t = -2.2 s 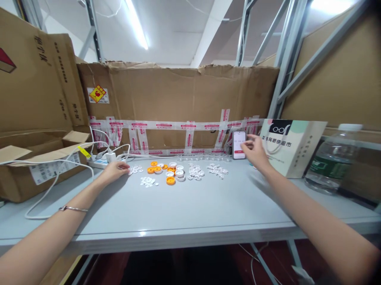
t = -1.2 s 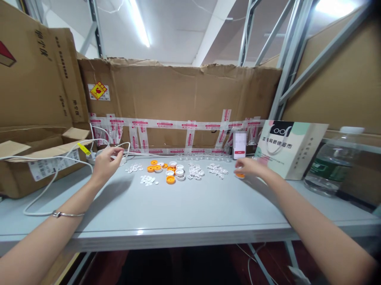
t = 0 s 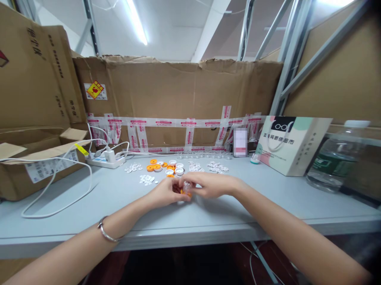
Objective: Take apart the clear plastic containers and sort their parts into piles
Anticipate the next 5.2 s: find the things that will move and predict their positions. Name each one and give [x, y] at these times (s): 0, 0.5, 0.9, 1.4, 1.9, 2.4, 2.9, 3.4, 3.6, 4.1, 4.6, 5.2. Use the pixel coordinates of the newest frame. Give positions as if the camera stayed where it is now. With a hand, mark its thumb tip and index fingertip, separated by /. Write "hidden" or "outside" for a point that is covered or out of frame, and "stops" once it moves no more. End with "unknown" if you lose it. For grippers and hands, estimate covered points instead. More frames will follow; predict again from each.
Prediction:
clear plastic dome lid: [186, 187] [188, 186] [186, 187] [185, 186] [211, 145] [205, 156] hidden hidden hidden hidden hidden hidden
small white figurine: hidden hidden hidden [184, 190] [184, 187] [182, 187] [183, 185] [183, 185] [184, 176] [187, 162] [187, 163] [187, 168]
left hand: [191, 201]/[187, 195] [189, 201]/[186, 198] [183, 202]/[182, 197] [185, 202]/[183, 196] [185, 200]/[187, 187] [186, 197]/[184, 186] [186, 197]/[183, 190] [183, 196]/[183, 192] [185, 195]/[183, 191] [185, 169]/[189, 163] [184, 167]/[189, 162] [180, 172]/[186, 170]
right hand: [190, 196]/[183, 192] [187, 193]/[185, 192] [179, 196]/[183, 188] [182, 195]/[181, 179] [209, 144]/[214, 139] [204, 159]/[203, 154] [184, 187]/[185, 182] [183, 185]/[181, 186] [183, 180]/[180, 177] [184, 167]/[189, 167] [187, 162]/[183, 165] [187, 168]/[181, 166]

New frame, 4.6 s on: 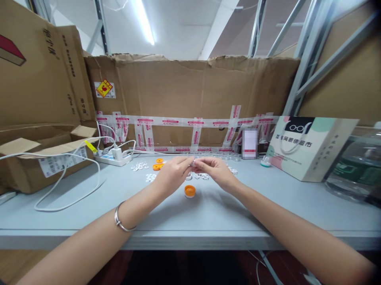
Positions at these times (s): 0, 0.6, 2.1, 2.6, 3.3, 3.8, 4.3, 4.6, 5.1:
small white figurine: [195, 163] [195, 169] [194, 168] [193, 169] [194, 170] [195, 172] [194, 168] [194, 165] [225, 157]
left hand: [192, 167]/[197, 162] [187, 172]/[193, 170] [193, 169]/[193, 170] [191, 172]/[192, 171] [188, 171]/[193, 171] [188, 171]/[192, 173] [188, 167]/[192, 165] [190, 169]/[192, 164] [195, 175]/[193, 175]
right hand: [195, 162]/[191, 165] [195, 168]/[188, 166] [197, 165]/[194, 167] [194, 168]/[188, 168] [196, 167]/[190, 167] [196, 167]/[195, 169] [205, 164]/[205, 165] [199, 163]/[196, 164] [222, 155]/[224, 157]

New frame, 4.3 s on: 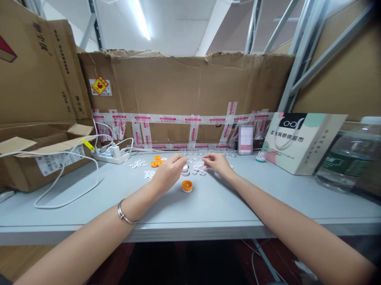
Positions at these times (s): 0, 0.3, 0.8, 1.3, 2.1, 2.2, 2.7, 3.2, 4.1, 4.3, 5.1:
orange plastic container ring: [187, 185] [187, 185] [187, 185] [186, 186] [189, 171] [191, 169] [174, 163] [175, 166] stops
small white figurine: [191, 164] [191, 161] [221, 153] hidden hidden hidden hidden hidden hidden hidden hidden
left hand: [185, 163]/[190, 162] [187, 164]/[189, 160] [192, 170]/[190, 171] [193, 201]/[188, 183] [188, 194]/[188, 183] [189, 186]/[190, 173] [171, 163]/[173, 166] [178, 169]/[182, 170] [185, 189]/[183, 192] [184, 189]/[183, 191] [178, 185]/[179, 180]
right hand: [203, 160]/[202, 161] [196, 159]/[193, 160] [218, 151]/[220, 153] [211, 158]/[214, 161] [190, 177]/[190, 172] [190, 174]/[191, 169] [193, 163]/[192, 160] [191, 188]/[187, 178] [188, 195]/[186, 189] stops

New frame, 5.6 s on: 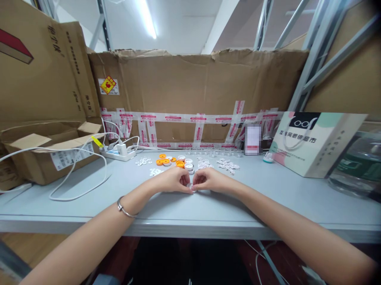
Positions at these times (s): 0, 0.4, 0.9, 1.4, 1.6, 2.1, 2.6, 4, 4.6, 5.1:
white round container base: [192, 188] [188, 186] [191, 186] [191, 186] [191, 186] [191, 187] [192, 187] [190, 170] [189, 166] [189, 166]
small white plastic gear: hidden [188, 177] [191, 169] [159, 165] [161, 172] hidden hidden hidden hidden hidden
left hand: [193, 193]/[187, 187] [188, 190]/[186, 184] [194, 174]/[191, 172] [156, 166]/[157, 169] [158, 171]/[156, 173] [191, 184]/[191, 186] [191, 186]/[187, 186] unknown
right hand: [192, 190]/[194, 187] [193, 188]/[196, 190] [193, 171]/[193, 169] [193, 178]/[192, 174] [197, 194]/[191, 180] [192, 193]/[190, 186] [192, 192]/[192, 185] [193, 175]/[191, 171] [190, 188]/[188, 180] [190, 189]/[188, 185]

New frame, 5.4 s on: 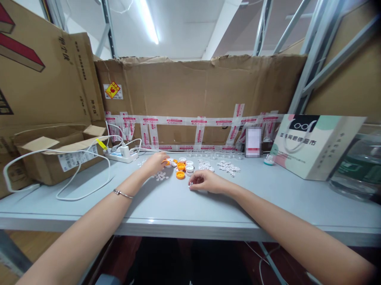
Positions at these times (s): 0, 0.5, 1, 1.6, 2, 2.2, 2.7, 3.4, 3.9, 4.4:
small white plastic disc: [190, 186] [189, 172] hidden hidden hidden hidden hidden hidden hidden hidden
teal and white container base: [269, 163] [269, 163] [257, 170] [245, 177] [198, 194] [195, 192] stops
clear plastic dome lid: [270, 158] [270, 158] [258, 164] [245, 170] [198, 184] [194, 182] stops
left hand: [168, 161]/[171, 162] [191, 173]/[191, 174] [145, 152]/[148, 149] [146, 154]/[147, 156] [186, 198]/[186, 183] [198, 205]/[190, 189] [196, 198]/[190, 189] [197, 199]/[192, 191] [198, 199]/[188, 192] [197, 198]/[187, 193]
right hand: [189, 189]/[189, 187] [190, 173]/[187, 173] [262, 154]/[267, 148] [243, 172]/[242, 169] [190, 194]/[200, 186] [186, 191]/[196, 185] [193, 190]/[190, 187] [191, 187]/[191, 184] [190, 186]/[194, 180] [191, 187]/[192, 180]

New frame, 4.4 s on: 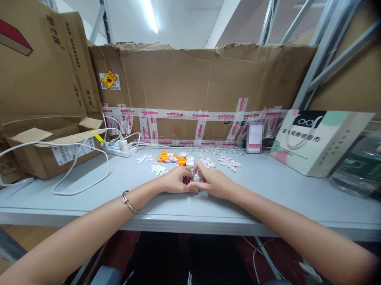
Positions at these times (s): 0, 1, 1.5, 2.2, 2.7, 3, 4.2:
clear plastic dome lid: [197, 177] [216, 143] [209, 150] hidden hidden hidden hidden
small white figurine: [196, 179] [197, 179] [196, 179] [196, 177] [200, 162] [196, 161] [196, 166]
left hand: [198, 194]/[188, 188] [202, 191]/[193, 189] [201, 190]/[192, 188] [199, 190]/[194, 186] [199, 185]/[199, 173] [194, 165]/[198, 159] [191, 167]/[195, 168]
right hand: [193, 182]/[194, 175] [215, 143]/[218, 139] [206, 151]/[206, 146] [194, 182]/[195, 181] [198, 163]/[199, 161] [193, 165]/[198, 162] [196, 164]/[190, 165]

